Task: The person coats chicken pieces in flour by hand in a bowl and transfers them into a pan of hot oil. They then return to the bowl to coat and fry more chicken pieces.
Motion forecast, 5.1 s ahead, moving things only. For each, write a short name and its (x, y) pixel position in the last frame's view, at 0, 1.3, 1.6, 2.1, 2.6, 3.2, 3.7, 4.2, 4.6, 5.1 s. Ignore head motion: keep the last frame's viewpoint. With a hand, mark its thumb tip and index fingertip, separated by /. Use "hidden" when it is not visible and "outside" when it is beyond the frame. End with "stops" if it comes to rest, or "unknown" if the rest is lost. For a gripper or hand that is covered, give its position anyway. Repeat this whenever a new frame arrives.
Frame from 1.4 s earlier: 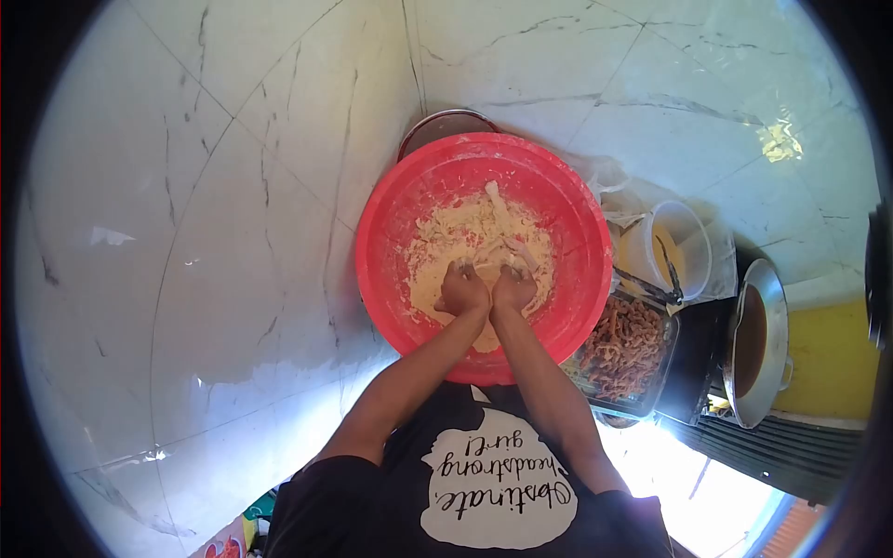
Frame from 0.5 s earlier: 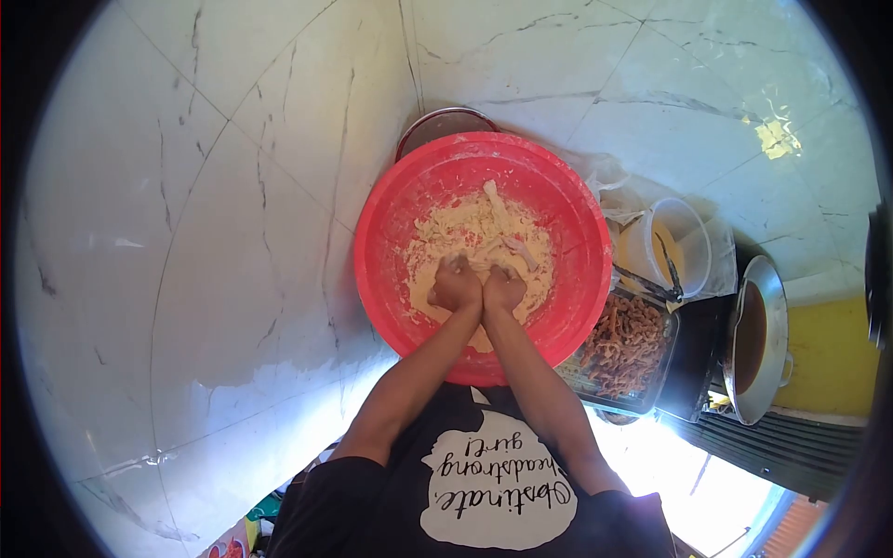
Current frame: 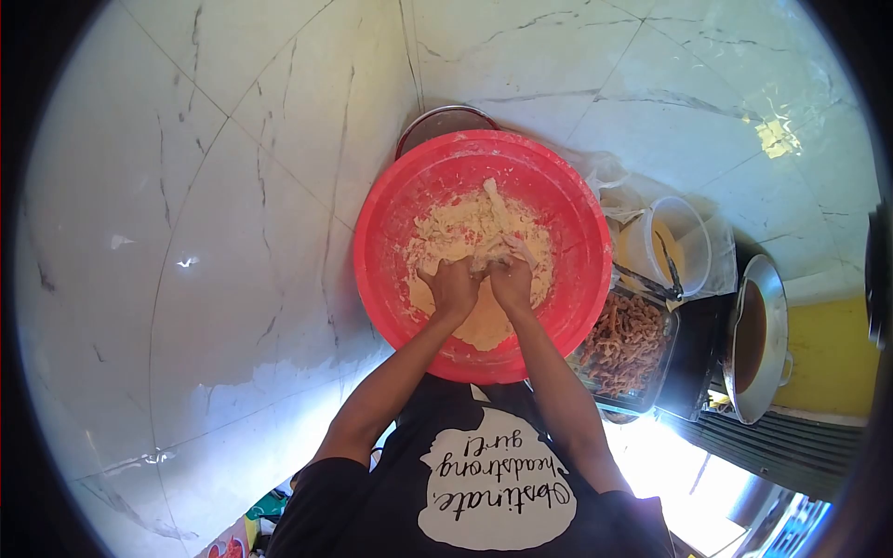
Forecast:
flour-coated chicken piece: (481, 262) hidden hidden hidden (493, 320) (485, 283) (483, 252) stops
left hand: (481, 273)/(473, 267) (477, 329)/(482, 311) (476, 340)/(483, 324) (464, 298)/(466, 283) (477, 329)/(483, 322) (477, 288)/(480, 288) (464, 274)/(457, 277) (442, 268)/(433, 273) (439, 262)/(421, 274) (451, 272)/(430, 277)
right hand: (494, 263)/(495, 261) (516, 300)/(520, 288) (508, 302)/(512, 289) (505, 287)/(506, 279) (507, 305)/(509, 301) (491, 294)/(486, 290) (518, 280)/(523, 268) (516, 259)/(522, 261) (515, 260)/(531, 265) (488, 279)/(489, 276)

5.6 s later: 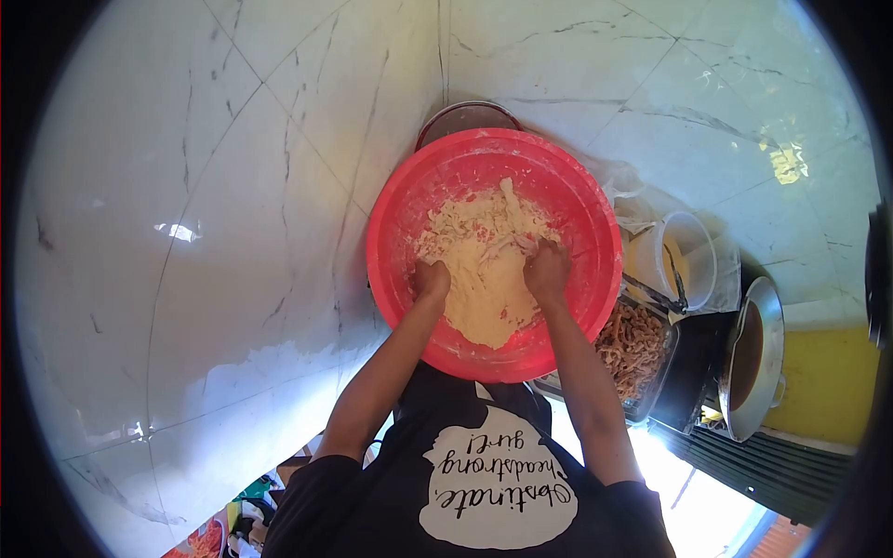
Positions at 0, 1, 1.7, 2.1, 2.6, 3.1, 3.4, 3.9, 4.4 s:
pinkish raw chicken strip: (532, 247) (484, 326) (489, 314) (486, 327) (489, 323) (486, 329) (489, 313) (489, 319) (487, 325)
left hand: (439, 265)/(422, 258) (475, 332)/(480, 322) (479, 333)/(477, 318) (471, 338)/(475, 323) (477, 331)/(476, 324) (472, 340)/(480, 322) (475, 323)/(479, 304) (480, 330)/(483, 313) (474, 336)/(477, 320)
right hand: (535, 256)/(541, 245) (492, 340)/(492, 321) (504, 322)/(500, 308) (498, 342)/(497, 322) (501, 334)/(501, 319) (501, 340)/(497, 323) (503, 324)/(501, 307) (497, 337)/(499, 314) (501, 333)/(497, 315)

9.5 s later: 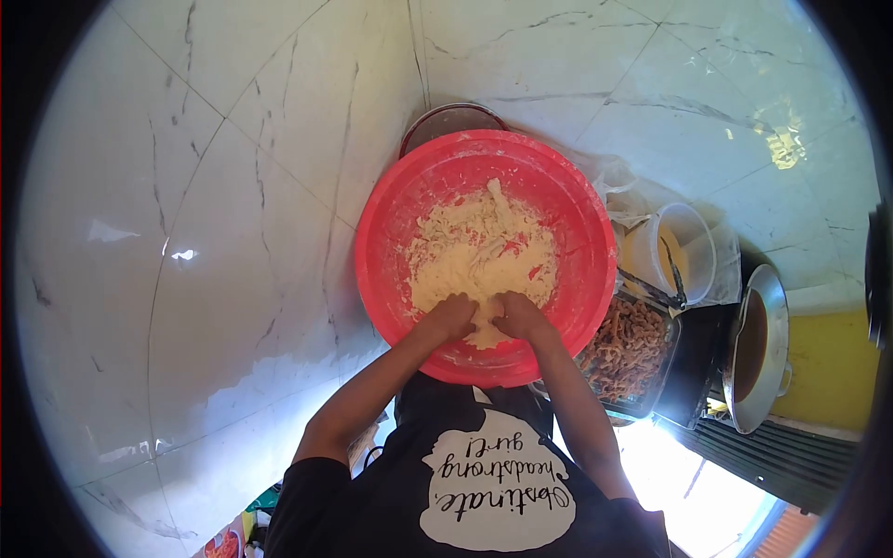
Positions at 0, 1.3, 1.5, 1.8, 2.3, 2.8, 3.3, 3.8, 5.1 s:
left hand: (474, 324)/(470, 307) (475, 337)/(475, 325) (479, 323)/(469, 321) (475, 315)/(465, 310) (439, 287)/(432, 279) (472, 310)/(470, 299) (471, 336)/(475, 318) (475, 343)/(473, 329) (472, 345)/(475, 328)
right hand: (494, 323)/(494, 306) (497, 338)/(499, 327) (501, 327)/(503, 318) (500, 323)/(505, 316) (507, 303)/(508, 283) (497, 332)/(492, 314) (498, 334)/(494, 312) (497, 343)/(494, 320) (500, 334)/(492, 321)

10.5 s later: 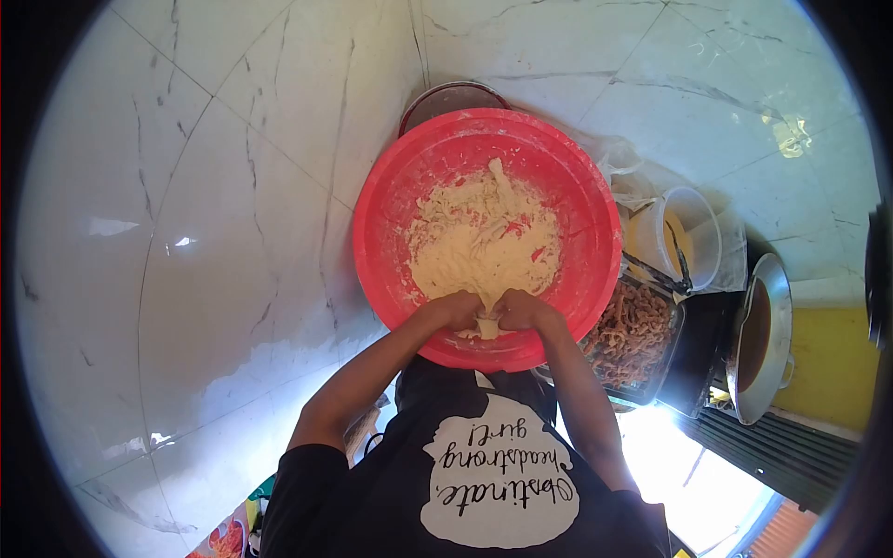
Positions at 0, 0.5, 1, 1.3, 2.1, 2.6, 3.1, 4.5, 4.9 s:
pinkish raw chicken strip: (487, 318) (487, 313) (490, 301) (488, 318) (484, 321) (487, 320) (490, 308) (498, 272) (498, 249)
left hand: (473, 330)/(478, 316) (477, 330)/(478, 316) (476, 314)/(475, 299) (471, 332)/(475, 315) (469, 326)/(473, 315) (474, 335)/(476, 319) (476, 323)/(476, 304) (482, 286)/(478, 272) (482, 261)/(482, 261)
right hand: (504, 323)/(498, 311) (506, 319)/(496, 308) (505, 315)/(500, 293) (508, 324)/(499, 310) (502, 322)/(495, 311) (504, 324)/(497, 311) (503, 321)/(501, 303) (517, 260)/(514, 261) (524, 247)/(520, 242)

